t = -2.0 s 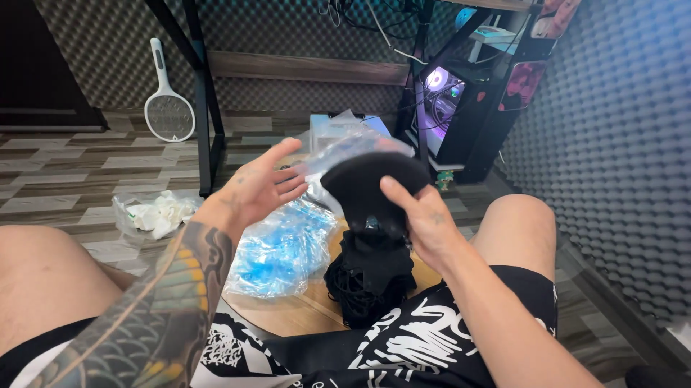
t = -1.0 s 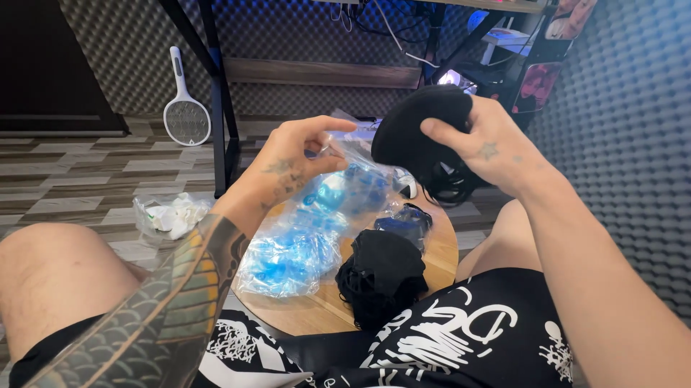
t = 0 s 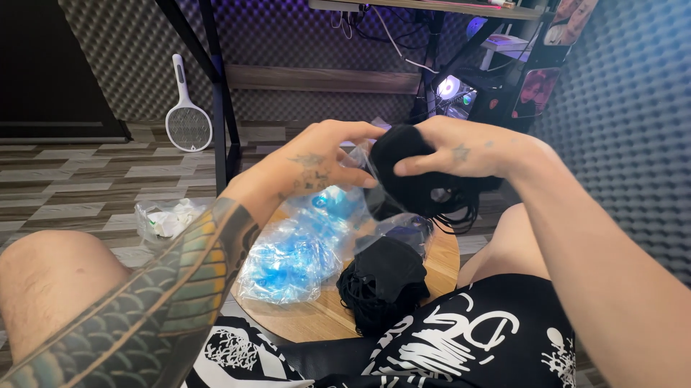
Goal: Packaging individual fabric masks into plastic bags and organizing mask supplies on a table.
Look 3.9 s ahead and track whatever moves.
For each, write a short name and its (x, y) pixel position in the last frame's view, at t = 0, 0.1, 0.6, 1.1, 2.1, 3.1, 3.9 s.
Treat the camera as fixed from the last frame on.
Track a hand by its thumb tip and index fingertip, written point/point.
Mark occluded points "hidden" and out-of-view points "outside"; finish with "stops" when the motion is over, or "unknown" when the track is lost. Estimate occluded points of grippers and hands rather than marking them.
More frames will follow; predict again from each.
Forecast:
stack of black fabric masks: (412, 175) (403, 185) (383, 218) (372, 211) (362, 213) (339, 208) (361, 195)
clear plastic bag: (378, 194) (377, 202) (373, 221) (368, 208) (365, 211) (342, 202) (358, 190)
left hand: (374, 187)/(392, 137) (381, 193)/(398, 144) (385, 204)/(399, 160) (374, 154)/(334, 89) (368, 204)/(356, 206) (346, 195)/(327, 200) (352, 197)/(344, 195)
right hand: (393, 173)/(386, 168) (390, 184)/(381, 177) (391, 193)/(375, 189) (386, 196)/(376, 197) (381, 200)/(367, 203) (381, 215)/(385, 219) (404, 229)/(384, 234)

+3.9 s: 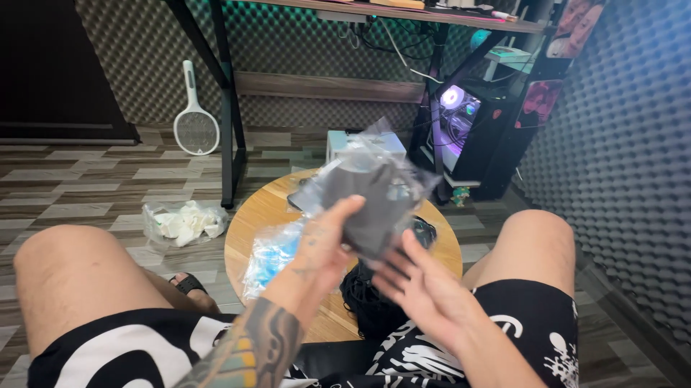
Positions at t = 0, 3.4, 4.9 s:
stack of black fabric masks: (367, 199) (352, 194) (352, 194)
black fabric mask: hidden (388, 272) (355, 225)
left hand: (360, 200)/(351, 198) (297, 266)/(310, 265) (362, 213)/(351, 212)
right hand: (409, 233)/(389, 237) (598, 217)/(603, 234) (358, 207)/(357, 205)

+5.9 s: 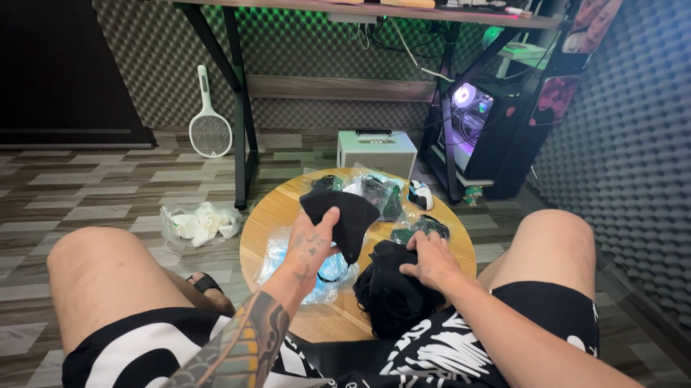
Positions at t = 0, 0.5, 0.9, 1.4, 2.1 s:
black fabric mask: (343, 219) (335, 234) (354, 216) (352, 242) (333, 260)
black fabric mask: (393, 267) (406, 257) (380, 248) (363, 249) (334, 262)
left hand: (340, 203)/(327, 207) (327, 221)/(316, 219) (340, 194)/(341, 214) (362, 228)/(355, 226) (315, 248)/(327, 248)
right hand: (402, 272)/(412, 252) (417, 240)/(413, 240) (371, 226)/(375, 223) (369, 232)/(370, 223) (400, 264)/(412, 246)

